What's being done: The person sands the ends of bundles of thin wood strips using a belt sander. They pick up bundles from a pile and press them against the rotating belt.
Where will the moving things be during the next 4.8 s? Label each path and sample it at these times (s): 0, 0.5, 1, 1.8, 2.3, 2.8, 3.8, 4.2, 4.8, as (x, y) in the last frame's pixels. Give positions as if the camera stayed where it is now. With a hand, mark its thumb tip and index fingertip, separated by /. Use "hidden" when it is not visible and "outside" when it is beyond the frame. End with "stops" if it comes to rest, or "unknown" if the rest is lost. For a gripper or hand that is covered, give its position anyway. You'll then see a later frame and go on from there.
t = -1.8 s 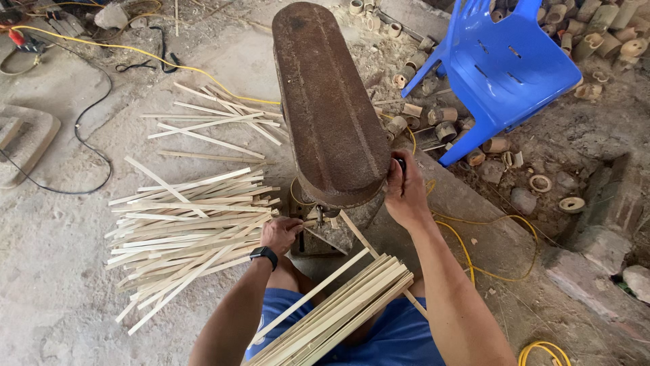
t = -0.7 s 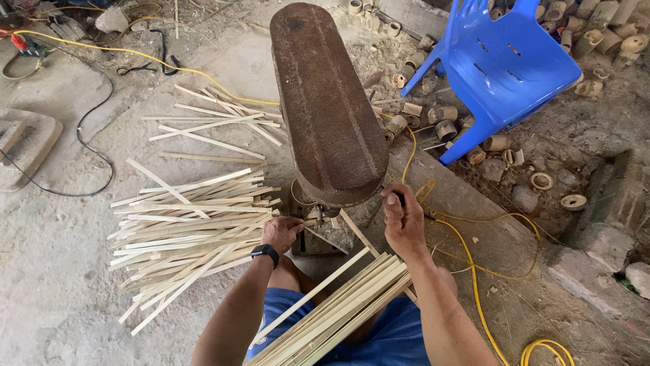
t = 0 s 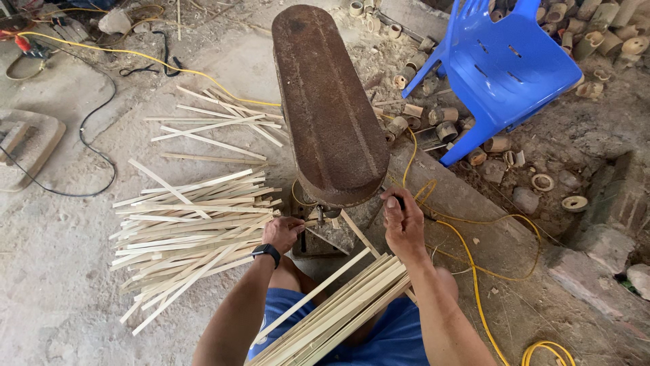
drill press feed lever with black knob: (398, 201) (397, 203) (395, 207) (398, 162) (396, 163) (395, 163) (398, 198) stops
thin wood strip: (309, 296) (309, 296) (309, 296) (309, 296) (271, 286) (236, 254) (234, 241) stops
left hand: (303, 226)/(302, 223) (303, 226)/(302, 223) (303, 226)/(303, 223) (260, 229)/(270, 222) (323, 253)/(325, 250) (305, 229)/(304, 224) stops
right hand: (390, 204)/(381, 198) (391, 205)/(380, 199) (387, 209)/(378, 204) (391, 160)/(386, 153) (388, 162)/(381, 160) (386, 163)/(384, 158) (388, 199)/(381, 192) (388, 202)/(380, 194) (388, 205)/(381, 196)

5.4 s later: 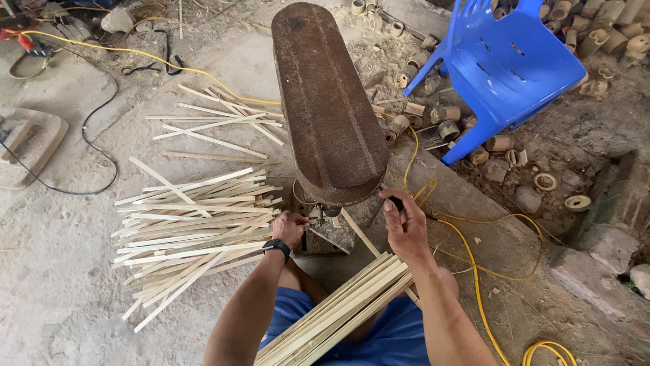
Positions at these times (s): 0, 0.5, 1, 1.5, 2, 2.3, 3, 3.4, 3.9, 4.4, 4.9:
drill press feed lever with black knob: (395, 203) (395, 202) (394, 149) (398, 151) (398, 155) (397, 159) (399, 162) (399, 163) (401, 164) (402, 175) (402, 195)
bundle of thin wood strips: (337, 314) (337, 314) (337, 314) (337, 314) (337, 314) (339, 304) (334, 295) stops
thin wood strip: (236, 238) (237, 237) (241, 240) (205, 251) (205, 251) (205, 251) hidden hidden hidden hidden hidden
thin wood strip: hidden hidden hidden hidden hidden hidden (261, 256) (248, 256) (243, 249) (240, 240) (239, 240)
left hand: (308, 224)/(306, 221) (305, 225)/(306, 221) (297, 233)/(297, 232) (299, 243)/(295, 241) (342, 327)/(341, 316) (352, 300)/(331, 276) (309, 242)/(309, 234) (302, 237)/(305, 228) (309, 226)/(308, 221) stops
right hand: (387, 206)/(381, 196) (385, 202)/(378, 193) (392, 146)/(383, 139) (397, 150)/(388, 142) (391, 153)/(387, 147) (391, 155)/(384, 152) (388, 162)/(385, 157) (389, 163)/(386, 157) (391, 163)/(387, 160) (395, 176)/(388, 172) (392, 197)/(386, 191)

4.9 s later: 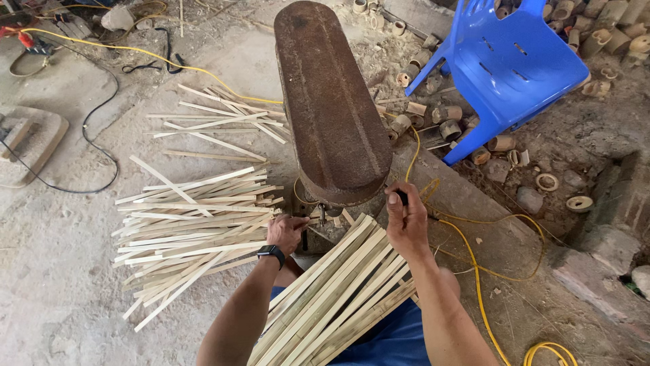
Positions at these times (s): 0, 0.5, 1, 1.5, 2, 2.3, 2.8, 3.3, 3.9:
drill press feed lever with black knob: (401, 196) (399, 200) (399, 201) (396, 203) (398, 198) (396, 152) (396, 153) (398, 155) (399, 158)
thin wood strip: (239, 241) (240, 240) (239, 239) (239, 240) (239, 240) (238, 241) (201, 218) stops
thin wood strip: hidden hidden hidden hidden hidden hidden hidden (268, 267) (246, 249)
left hand: (305, 226)/(307, 220) (304, 226)/(307, 219) (303, 225)/(307, 219) (304, 224)/(307, 219) (304, 225)/(306, 220) (303, 226)/(306, 221) (324, 248)/(328, 245) (306, 240)/(309, 244) (300, 228)/(299, 225)
right hand: (391, 198)/(385, 192) (391, 200)/(384, 194) (390, 201)/(384, 195) (388, 203)/(383, 197) (391, 195)/(382, 193) (393, 149)/(385, 144) (390, 150)/(382, 145) (391, 153)/(387, 146) (392, 155)/(386, 150)

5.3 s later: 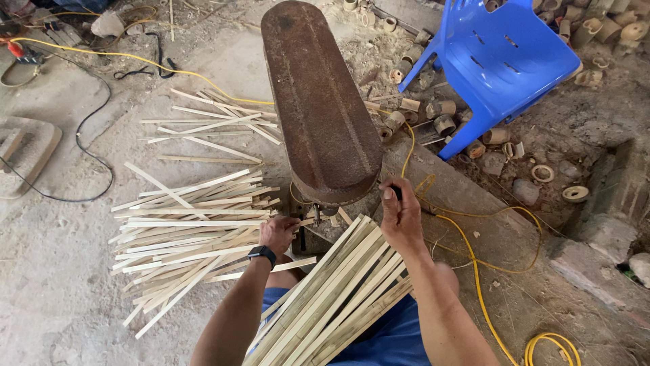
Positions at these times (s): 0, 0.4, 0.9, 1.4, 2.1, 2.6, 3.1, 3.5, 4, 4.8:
drill press feed lever with black knob: (395, 191) (394, 194) (394, 197) (394, 199) (390, 203) (387, 146) (390, 150) (390, 154) (391, 156) (395, 186)
thin wood strip: (262, 270) (262, 270) (262, 270) (262, 270) (262, 270) (262, 270) (242, 272) (236, 258) (238, 251) (236, 244)
left hand: (297, 225)/(299, 222) (297, 226)/(299, 223) (298, 225)/(299, 223) (299, 226)/(299, 223) (298, 225)/(300, 224) (284, 224)/(286, 221) (289, 267)/(294, 261) (303, 236)/(303, 233) (305, 225)/(305, 222) (305, 224)/(304, 221)
right hand: (386, 193)/(379, 186) (387, 195)/(380, 188) (387, 199)/(379, 192) (387, 199)/(380, 195) (384, 202)/(376, 200) (386, 144)/(377, 138) (385, 147)/(380, 140) (384, 152)/(377, 147) (385, 153)/(378, 146) (388, 186)/(381, 182)

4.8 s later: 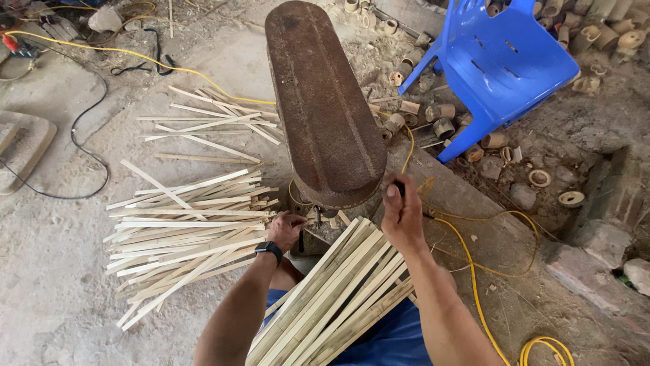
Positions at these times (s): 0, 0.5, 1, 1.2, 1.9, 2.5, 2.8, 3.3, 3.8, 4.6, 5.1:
drill press feed lever with black knob: (397, 187) (397, 198) (395, 201) (396, 202) (395, 205) (391, 206) (395, 172) (391, 144) (391, 143) (389, 141) (393, 147)
thin wood strip: hidden hidden hidden hidden hidden hidden hidden hidden (294, 276) (241, 253) (236, 244)
left hand: (305, 224)/(304, 220) (306, 224)/(305, 221) (306, 223)/(305, 221) (307, 223)/(306, 221) (306, 223)/(307, 221) (306, 222)/(307, 221) (306, 223)/(307, 221) (270, 225)/(272, 225) (321, 246)/(322, 243) (301, 223)/(300, 220) (300, 222)/(301, 219)
right hand: (390, 187)/(383, 183) (389, 200)/(383, 192) (388, 202)/(382, 195) (390, 203)/(381, 197) (388, 205)/(378, 202) (387, 205)/(378, 206) (393, 170)/(383, 172) (388, 136)/(375, 142) (390, 135)/(377, 142) (387, 136)/(377, 143) (393, 144)/(379, 150)

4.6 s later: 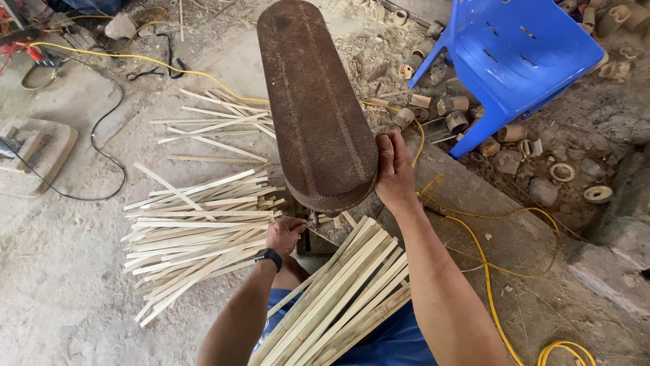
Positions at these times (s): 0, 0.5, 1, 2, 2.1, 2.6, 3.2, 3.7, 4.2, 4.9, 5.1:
drill press feed lever with black knob: (386, 143) (390, 149) (392, 193) (393, 194) (393, 194) (384, 195) (383, 198) (383, 192) (386, 169) stops
left hand: (305, 225)/(304, 222) (304, 224)/(305, 221) (305, 224)/(305, 221) (306, 224)/(306, 221) (306, 223)/(307, 221) (310, 223)/(309, 221) (311, 223)/(311, 222) (311, 223)/(310, 221) (309, 227)/(307, 225) (338, 253)/(336, 253) (333, 251)/(332, 250)
right hand: (383, 137)/(374, 145) (390, 146)/(376, 152) (398, 181)/(391, 190) (406, 182)/(388, 199) (398, 181)/(379, 186) (374, 196)/(365, 175) (376, 199)/(374, 205) (374, 192)/(371, 193) (364, 185)/(374, 177) (370, 186)/(376, 183) (370, 187)/(378, 186)

